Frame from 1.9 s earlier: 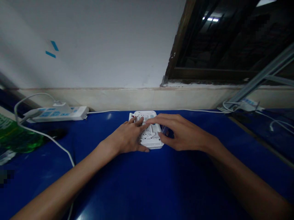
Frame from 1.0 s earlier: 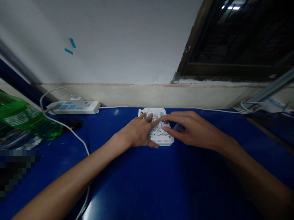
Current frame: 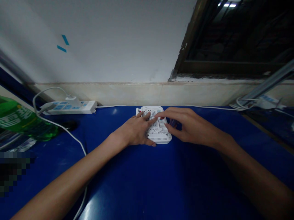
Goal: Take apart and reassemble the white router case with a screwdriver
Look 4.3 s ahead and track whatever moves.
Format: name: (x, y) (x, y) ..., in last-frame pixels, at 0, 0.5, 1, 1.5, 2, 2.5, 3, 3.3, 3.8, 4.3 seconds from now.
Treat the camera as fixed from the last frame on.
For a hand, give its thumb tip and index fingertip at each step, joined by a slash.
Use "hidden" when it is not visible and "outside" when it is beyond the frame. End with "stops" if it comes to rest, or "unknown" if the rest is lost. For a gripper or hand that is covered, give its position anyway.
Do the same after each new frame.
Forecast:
clear screwdriver handle: (173, 123) (172, 122) (173, 122) (174, 122) (187, 114) (211, 107) (214, 115) (212, 116) stops
screwdriver shaft with red collar: (160, 124) (162, 124) (164, 123) (168, 126) (177, 125) (195, 118) (199, 123) (197, 124) (195, 123) (194, 122)
left hand: (155, 146)/(159, 117) (155, 145)/(160, 118) (155, 146)/(160, 117) (155, 146)/(159, 117) (173, 143)/(168, 121) (181, 125)/(182, 125) (184, 130)/(186, 132) (184, 134)/(188, 132) (187, 135)/(187, 136) (186, 130)/(187, 124)
right hand: (167, 126)/(154, 119) (167, 126)/(155, 118) (168, 125)/(155, 120) (173, 128)/(158, 119) (181, 122)/(168, 108) (200, 117)/(195, 99) (205, 120)/(203, 106) (203, 121)/(201, 108) (201, 120)/(201, 108) (202, 119)/(204, 107)

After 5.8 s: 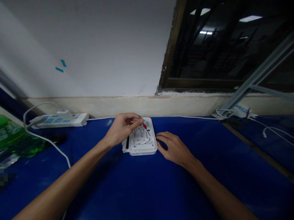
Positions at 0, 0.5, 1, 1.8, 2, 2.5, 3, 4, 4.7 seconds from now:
white vented router cover: (142, 136) (142, 136) (143, 135) (137, 144) (132, 144) stops
white router base with circuit board: (141, 140) (141, 140) (142, 139) (137, 148) (133, 147) stops
clear screwdriver handle: hidden (161, 144) (161, 144) (161, 144) (161, 144) (174, 149) (167, 134) (172, 128) (189, 127)
screwdriver shaft with red collar: (145, 126) (162, 131) (176, 125) (174, 126) (178, 124) (179, 124) (184, 121) (182, 118) (195, 116)
left hand: (145, 121)/(144, 123) (162, 126)/(159, 121) (148, 160)/(153, 133) (147, 159)/(154, 139) (171, 172)/(180, 160) (171, 158)/(176, 156) (163, 139)/(164, 136) (170, 132)/(164, 130) (180, 150)/(185, 142)
right hand: (158, 142)/(154, 140) (159, 136)/(159, 132) (171, 124)/(168, 122) (172, 125)/(173, 122) (176, 123)/(178, 120) (180, 121)/(184, 117) (186, 119)/(194, 112) (180, 122)/(179, 120) (192, 118)/(192, 116)

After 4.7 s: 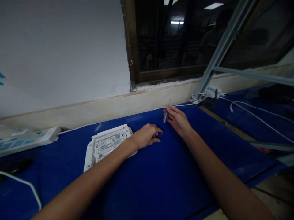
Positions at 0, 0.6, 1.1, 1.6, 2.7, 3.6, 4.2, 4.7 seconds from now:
white router base with circuit board: (110, 152) (110, 152) (110, 152) (110, 152) (110, 152) (114, 152) (109, 159) (109, 158)
clear screwdriver handle: (165, 117) (167, 117) (167, 117) (168, 118) (166, 121) (149, 130) (139, 154) (138, 157)
screwdriver shaft with red collar: (168, 106) (171, 106) (170, 106) (169, 106) (164, 109) (142, 130) (140, 147) (138, 150)
left hand: (160, 142)/(164, 133) (158, 139)/(161, 140) (159, 144)/(160, 145) (153, 142)/(151, 144) (156, 142)/(159, 141) (127, 161)/(124, 130) (120, 174)/(125, 135) (124, 171)/(129, 132)
right hand: (166, 108)/(167, 107) (168, 108)/(169, 107) (168, 108)/(170, 107) (167, 109)/(168, 108) (162, 111)/(162, 110) (144, 132)/(144, 131) (143, 148)/(142, 146) (142, 152)/(142, 149)

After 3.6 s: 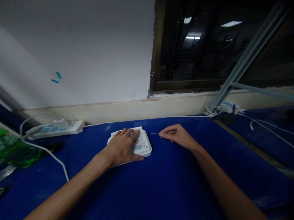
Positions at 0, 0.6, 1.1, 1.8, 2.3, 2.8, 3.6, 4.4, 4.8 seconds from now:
white vented router cover: (131, 146) (129, 150) (128, 150) (129, 145) (130, 148) (130, 154) (129, 149) (129, 149) (131, 143)
white router base with circuit board: (131, 150) (128, 154) (127, 154) (129, 150) (129, 154) (130, 159) (128, 155) (129, 155) (130, 158)
clear screwdriver handle: (170, 133) (167, 145) (166, 147) (167, 141) (169, 139) (168, 142) (164, 141) (165, 147) (162, 150)
screwdriver shaft with red collar: (157, 134) (155, 149) (153, 151) (153, 144) (155, 140) (155, 145) (151, 138) (153, 152) (152, 152)
left hand: (143, 160)/(141, 131) (137, 170)/(142, 136) (139, 169)/(146, 134) (142, 161)/(143, 126) (141, 166)/(146, 129) (141, 175)/(151, 137) (143, 165)/(148, 130) (144, 166)/(150, 134) (145, 157)/(147, 128)
right hand: (160, 136)/(159, 135) (158, 150)/(157, 149) (158, 153)/(157, 151) (156, 146)/(156, 144) (159, 143)/(158, 141) (158, 146)/(158, 146) (154, 139)/(153, 138) (156, 154)/(155, 153) (154, 155)/(155, 156)

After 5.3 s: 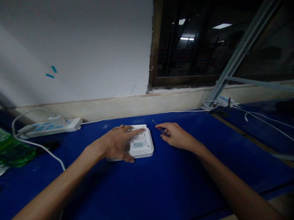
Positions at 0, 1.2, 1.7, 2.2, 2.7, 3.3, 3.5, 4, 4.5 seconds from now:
white vented router cover: (132, 142) (127, 143) (127, 138) (128, 130) (117, 119) (114, 128) (114, 129) stops
clear screwdriver handle: (163, 131) hidden hidden (155, 146) (155, 146) hidden hidden hidden hidden
blue fiber connector: hidden hidden hidden hidden (141, 120) (126, 122) (126, 122) stops
left hand: (133, 162)/(144, 129) (114, 159)/(126, 133) (114, 147)/(122, 125) (109, 138)/(126, 130) (113, 114)/(116, 102) (109, 117)/(108, 113) stops
right hand: (162, 135)/(154, 127) (146, 155)/(135, 126) (145, 151)/(136, 123) (145, 138)/(141, 119) (143, 128)/(145, 113) (124, 124)/(124, 114) (123, 123)/(124, 113) (128, 125)/(125, 111) (126, 125)/(124, 114)

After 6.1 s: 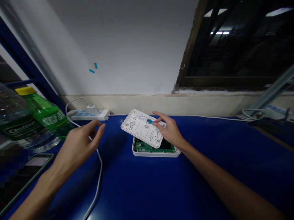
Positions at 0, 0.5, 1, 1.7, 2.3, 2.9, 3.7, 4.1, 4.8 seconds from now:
white vented router cover: (143, 128) (145, 132) (143, 134) (142, 133) (129, 123) (147, 126) (192, 122) (217, 139) (201, 141)
blue fiber connector: (155, 123) (155, 125) (154, 127) (155, 128) (165, 124) (178, 151) (182, 152) stops
left hand: (105, 127)/(104, 128) (138, 117)/(137, 112) (136, 121)/(135, 115) (136, 120)/(134, 114) (123, 115)/(119, 109) (137, 118)/(134, 111) (183, 112)/(176, 102) (192, 145)/(191, 135) (152, 154)/(154, 128)
right hand: (154, 123)/(152, 113) (153, 126)/(151, 116) (152, 129)/(145, 121) (154, 130)/(147, 120) (165, 127)/(160, 123) (180, 154)/(179, 154) (199, 140)/(192, 105) (226, 153)/(204, 128) (172, 134)/(168, 127)

